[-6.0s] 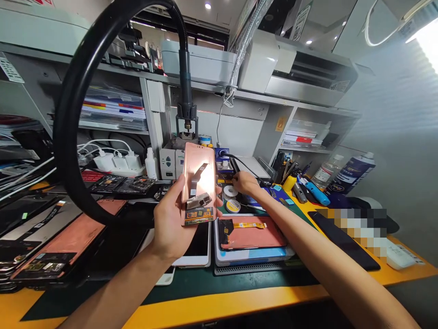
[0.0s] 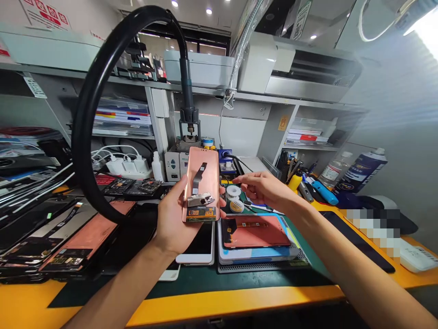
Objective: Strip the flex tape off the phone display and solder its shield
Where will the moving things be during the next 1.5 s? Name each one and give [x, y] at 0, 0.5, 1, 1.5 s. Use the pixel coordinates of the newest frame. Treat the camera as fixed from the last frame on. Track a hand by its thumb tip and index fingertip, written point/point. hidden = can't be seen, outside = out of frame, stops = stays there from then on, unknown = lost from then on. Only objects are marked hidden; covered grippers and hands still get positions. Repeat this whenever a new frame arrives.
shiny copper-backed phone display with black flex and metal shield: [202, 185] [234, 194] [261, 168] [263, 168]
left hand: [190, 176]/[212, 174] [214, 187]/[237, 195] [258, 250]/[258, 218] [257, 240]/[256, 212]
right hand: [233, 178]/[233, 184] [241, 182]/[251, 195] [273, 164]/[267, 166] [275, 164]/[268, 166]

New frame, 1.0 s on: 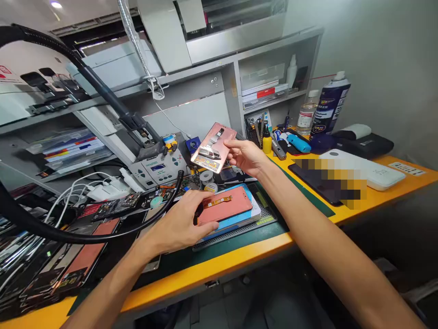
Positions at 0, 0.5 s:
left hand: [216, 224]/[217, 196] [220, 215]/[221, 189]

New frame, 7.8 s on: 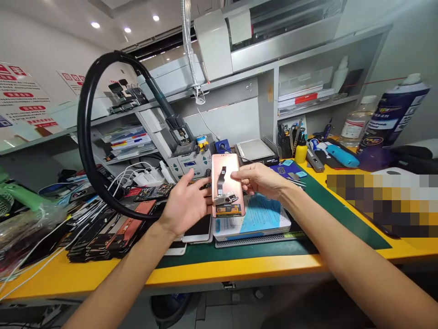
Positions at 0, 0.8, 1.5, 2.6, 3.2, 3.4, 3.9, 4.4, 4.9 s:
shiny copper-backed phone display with black flex and metal shield: [227, 185] [194, 185] [185, 183] [209, 194] [203, 194] [195, 192] [195, 193] [198, 196] [211, 205]
soldering iron: [225, 148] [225, 148] [223, 146] [257, 180] [261, 162] [253, 139] [230, 133] [225, 145] [226, 148]
left hand: [197, 171]/[222, 179] [184, 173]/[203, 172] [173, 173]/[191, 169] [206, 186]/[214, 182] [199, 185]/[205, 183] [192, 183]/[196, 183] [188, 183]/[191, 186] [196, 183]/[200, 181] [210, 192]/[212, 190]
right hand: [228, 176]/[238, 182] [226, 179]/[232, 187] [212, 145]/[216, 144] [253, 164]/[252, 170] [255, 151]/[254, 157] [242, 135]/[244, 138] [217, 138]/[221, 137] [212, 148]/[217, 148] [247, 156]/[248, 161]

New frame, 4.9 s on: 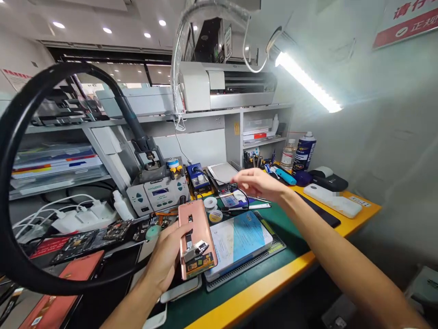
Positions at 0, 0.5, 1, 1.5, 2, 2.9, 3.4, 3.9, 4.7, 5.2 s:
shiny copper-backed phone display with black flex and metal shield: [196, 239] [207, 247] [201, 248] [210, 243] [224, 247] stops
small round flux tin: [216, 218] [216, 218] [217, 209] [218, 200] [227, 211] [226, 207] [219, 209] stops
round tin lid with yellow and white label: [216, 215] [216, 215] [217, 206] [219, 197] [228, 208] [229, 205] [224, 207] stops
left hand: [197, 223]/[196, 221] [208, 230]/[199, 219] [201, 231]/[188, 211] [208, 233]/[201, 231] [210, 237]/[207, 242] [232, 256]/[226, 215] [230, 217]/[222, 204] [228, 220]/[223, 209] stops
right hand: [230, 182]/[229, 185] [232, 198]/[233, 202] [208, 218]/[210, 211] [214, 206]/[221, 199] [225, 215]/[228, 212] [227, 209]/[228, 213] [224, 213]/[222, 220] [226, 216]/[225, 225] [224, 214]/[220, 220] [227, 217]/[217, 219]

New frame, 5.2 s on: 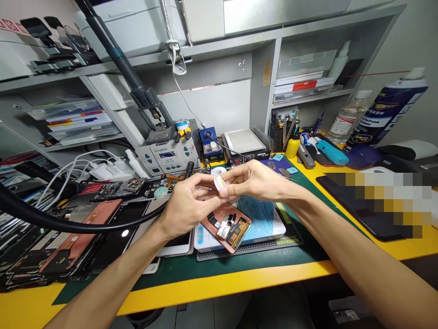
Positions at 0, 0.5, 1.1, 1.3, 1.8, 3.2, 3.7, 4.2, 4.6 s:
small round flux tin: [220, 185] [216, 182] [232, 189] [243, 197] [243, 198] [247, 200] stops
round tin lid with yellow and white label: [222, 184] [235, 164] [261, 142] [262, 141] [269, 143] [243, 173] stops
left hand: [230, 199]/[221, 182] [221, 194]/[213, 173] [237, 200]/[232, 183] [247, 206]/[245, 191] [239, 205]/[245, 191] [183, 224]/[196, 209] [187, 227]/[201, 216] stops
right hand: [219, 196]/[214, 194] [235, 172]/[223, 169] [267, 146]/[251, 138] [268, 146]/[253, 137] [270, 139]/[263, 138] [259, 176]/[264, 178] [267, 187]/[271, 186] [268, 185]/[272, 185] [265, 178]/[274, 182]

